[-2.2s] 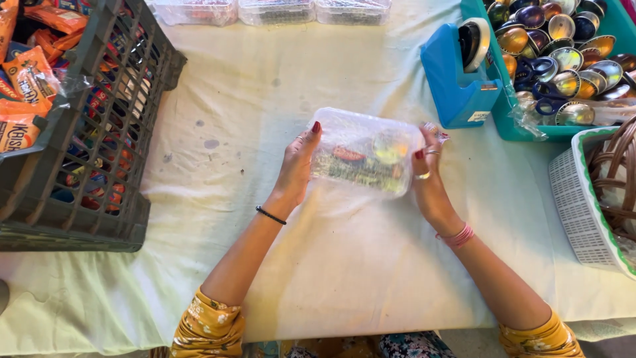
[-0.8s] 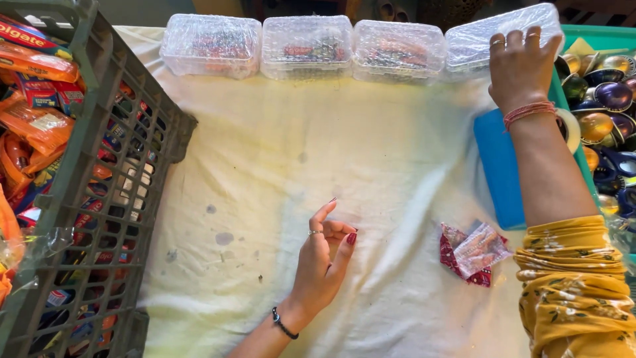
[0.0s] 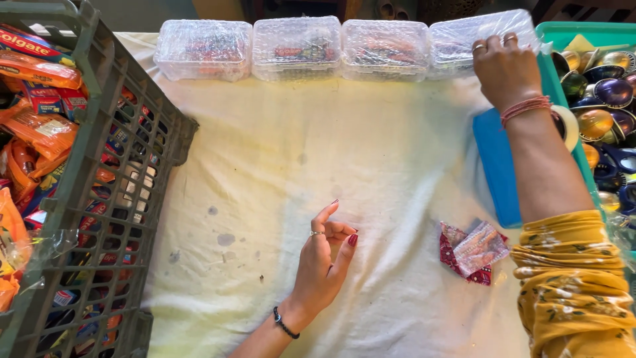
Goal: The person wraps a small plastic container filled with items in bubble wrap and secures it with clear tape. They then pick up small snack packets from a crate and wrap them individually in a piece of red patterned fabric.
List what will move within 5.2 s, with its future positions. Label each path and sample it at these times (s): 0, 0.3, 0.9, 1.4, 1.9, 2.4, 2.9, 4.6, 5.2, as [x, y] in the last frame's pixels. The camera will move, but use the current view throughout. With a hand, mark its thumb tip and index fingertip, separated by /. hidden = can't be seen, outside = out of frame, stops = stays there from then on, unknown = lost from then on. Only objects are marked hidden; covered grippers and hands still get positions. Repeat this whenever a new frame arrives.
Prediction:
clear wrapped plastic container: [482, 43] [469, 53] [608, 247] stops
small Colgate toothpaste box: hidden hidden hidden hidden hidden hidden hidden [264, 340] [308, 343]
left hand: [352, 238]/[335, 205] [356, 238]/[339, 207] [348, 246]/[325, 208] [341, 272]/[319, 227] outside outside outside [320, 286]/[317, 264] [301, 287]/[251, 284]
right hand: [490, 63]/[487, 47] [479, 75]/[477, 46] [518, 51]/[538, 27] [470, 300]/[478, 260] [442, 324]/[451, 291] [448, 325]/[457, 292] [446, 329]/[455, 297] outside [470, 347]/[485, 312]

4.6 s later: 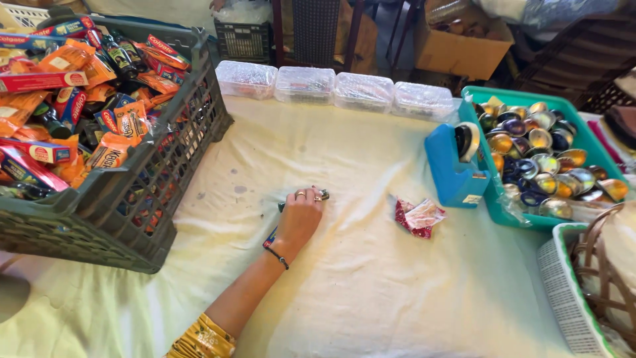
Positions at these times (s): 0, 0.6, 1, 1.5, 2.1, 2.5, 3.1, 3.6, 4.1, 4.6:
red patterned cloth: [418, 217] [418, 217] [417, 209] [370, 217] [366, 217] [370, 214] [370, 210] [367, 213] [355, 221] [357, 221]
small Colgate toothpaste box: [272, 237] [302, 233] [323, 231] [351, 228] [368, 220] [352, 230] [362, 234] [361, 230] [374, 220] [377, 222]
small dark green bottle: [306, 198] [284, 196] stops
left hand: [313, 203]/[312, 187] [300, 192]/[269, 191] [330, 203]/[321, 197] [355, 238]/[347, 197] [354, 245]/[349, 198] [350, 237]/[348, 198] [364, 257]/[354, 228] [357, 250]/[355, 224] [355, 250]/[352, 233] [356, 250]/[354, 227]
right hand: outside/[348, 333] [408, 237]/[416, 211] [410, 221]/[428, 194] [389, 242]/[369, 226] [374, 248]/[355, 227] [367, 238]/[362, 223] [381, 235]/[367, 214] [382, 239]/[365, 219] [373, 249]/[355, 235] [370, 246]/[358, 222]

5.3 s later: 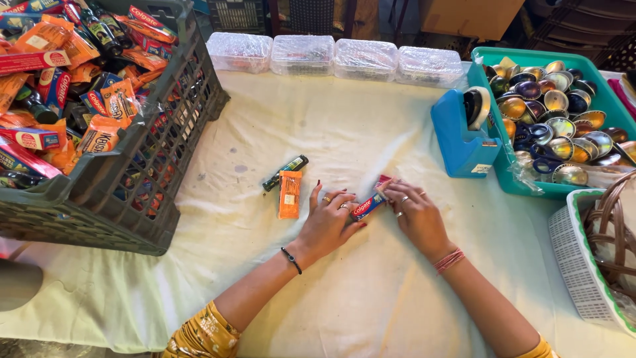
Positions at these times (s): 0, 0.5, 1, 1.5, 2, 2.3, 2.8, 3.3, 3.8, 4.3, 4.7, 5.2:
red patterned cloth: [386, 186] [388, 183] [391, 183] [390, 189] [375, 195] [394, 181] [393, 186] [391, 196] [376, 204] [388, 186] [394, 185] [377, 194]
small Colgate toothpaste box: [368, 206] [369, 206] [370, 205] [370, 208] [370, 205] [370, 203] [372, 207] [370, 212] [382, 201] [369, 204] [380, 211] [377, 230]
left hand: [361, 226]/[356, 208] [359, 225]/[357, 207] [360, 224]/[360, 203] [357, 224]/[362, 204] [356, 220]/[357, 203] [357, 221]/[356, 205] [359, 223]/[363, 202] [361, 223]/[367, 203] [363, 226]/[364, 190] [358, 218]/[360, 201] [376, 237]/[376, 199] [380, 239]/[372, 198]
right hand: [399, 210]/[380, 192] [398, 210]/[383, 191] [400, 210]/[387, 191] [397, 209]/[386, 192] [390, 224]/[368, 202] [406, 210]/[388, 191] [403, 212]/[387, 191] [395, 220]/[375, 197] [379, 226]/[363, 213] [396, 204]/[390, 188] [404, 195]/[401, 186] [387, 205]/[383, 194]

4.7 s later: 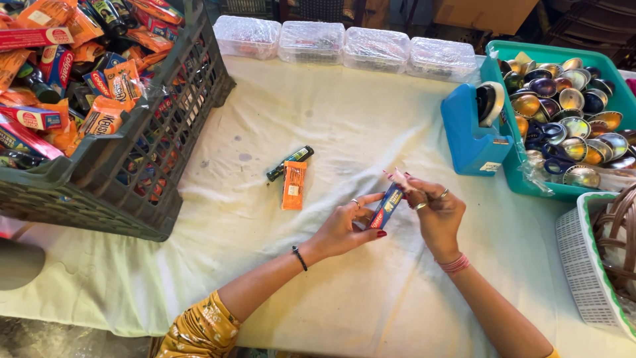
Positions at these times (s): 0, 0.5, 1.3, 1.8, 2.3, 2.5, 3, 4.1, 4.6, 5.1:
red patterned cloth: [401, 181] [383, 190] [372, 195] [370, 189] [375, 180] [369, 191] [368, 191] [389, 188] [381, 184] [400, 179]
small Colgate toothpaste box: [386, 207] [381, 226] [348, 190] [378, 192] [373, 194] [383, 195] [378, 194] [367, 203] [362, 196] [381, 201]
left hand: [381, 233]/[383, 195] [385, 235]/[378, 193] [350, 184]/[339, 176] [374, 224]/[380, 198] [363, 217]/[374, 191] [359, 200]/[370, 184] [371, 213]/[374, 204] [371, 206]/[377, 205] [356, 189]/[362, 194] [368, 209]/[374, 199]
right hand: [411, 192]/[408, 183] [393, 201]/[390, 190] [380, 215]/[380, 195] [389, 218]/[370, 199] [394, 226]/[369, 193] [389, 221]/[369, 198] [381, 221]/[367, 201] [397, 210]/[392, 189] [393, 209]/[381, 191] [409, 193]/[407, 181]

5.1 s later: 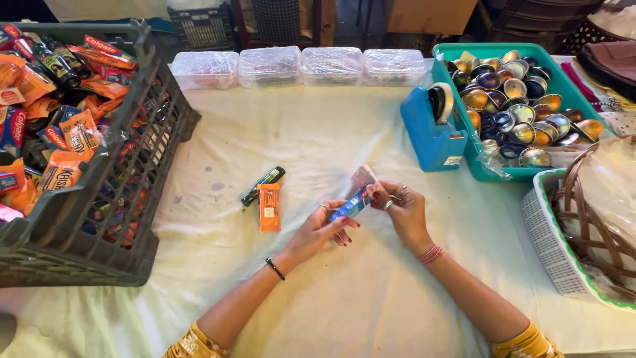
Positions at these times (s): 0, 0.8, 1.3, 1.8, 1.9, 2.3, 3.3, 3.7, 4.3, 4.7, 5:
red patterned cloth: [368, 182] [322, 203] [337, 197] [364, 181] [372, 180] [365, 187] [325, 209] [331, 202] [338, 193] [330, 198] [322, 212]
small Colgate toothpaste box: [351, 206] [341, 191] [337, 213] [345, 206] [324, 185] [233, 173] stops
small orange packet: [269, 207] [269, 207] [269, 207] [269, 207] [269, 207] [269, 207] [334, 206] [331, 225] [335, 226] [331, 224] [334, 212]
left hand: [341, 215]/[346, 204] [323, 200]/[336, 191] [347, 228]/[347, 221] [336, 219]/[351, 217] [321, 202]/[321, 197] [244, 176]/[221, 166] [304, 192]/[346, 195] [301, 190]/[348, 196] [303, 193]/[347, 200] [298, 193]/[341, 197] [296, 191]/[346, 197]
right hand: [378, 194]/[374, 182] [354, 235]/[331, 215] [368, 221]/[343, 203] [386, 203]/[370, 186] [389, 193]/[380, 181] [380, 199]/[371, 188] [343, 243]/[327, 225] [351, 236]/[340, 224] [344, 229]/[330, 208] [344, 235]/[332, 218] [345, 253]/[319, 229]

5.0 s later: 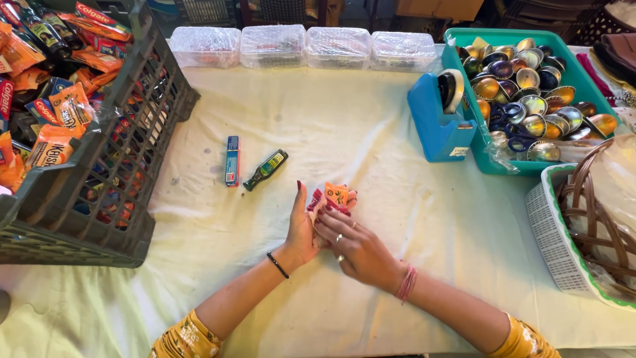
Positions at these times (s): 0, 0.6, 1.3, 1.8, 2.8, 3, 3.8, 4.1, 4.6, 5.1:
red patterned cloth: [322, 204] [335, 182] [345, 205] [370, 192] [347, 194] [322, 203] [343, 204] [359, 203] [363, 202] [366, 199]
small orange packet: [335, 204] [334, 217] [340, 228] [359, 216] [339, 216] [337, 201] [344, 226] [348, 225] [335, 207] [337, 209]
left hand: [296, 182]/[347, 189] [301, 184]/[346, 188] [346, 222]/[340, 201] [355, 219]/[353, 203] [312, 188]/[357, 199] [300, 182]/[351, 195] [346, 214]/[360, 214] [355, 222]/[365, 220] [337, 211]/[336, 196] [337, 211]/[328, 194]
right hand: [345, 247]/[319, 222] [356, 225]/[333, 198] [356, 217]/[345, 198] [375, 189]/[366, 190] [363, 222]/[343, 204] [347, 240]/[322, 225] [356, 214]/[349, 199] [369, 205]/[365, 196] [372, 198]/[363, 190] [366, 205]/[359, 198]

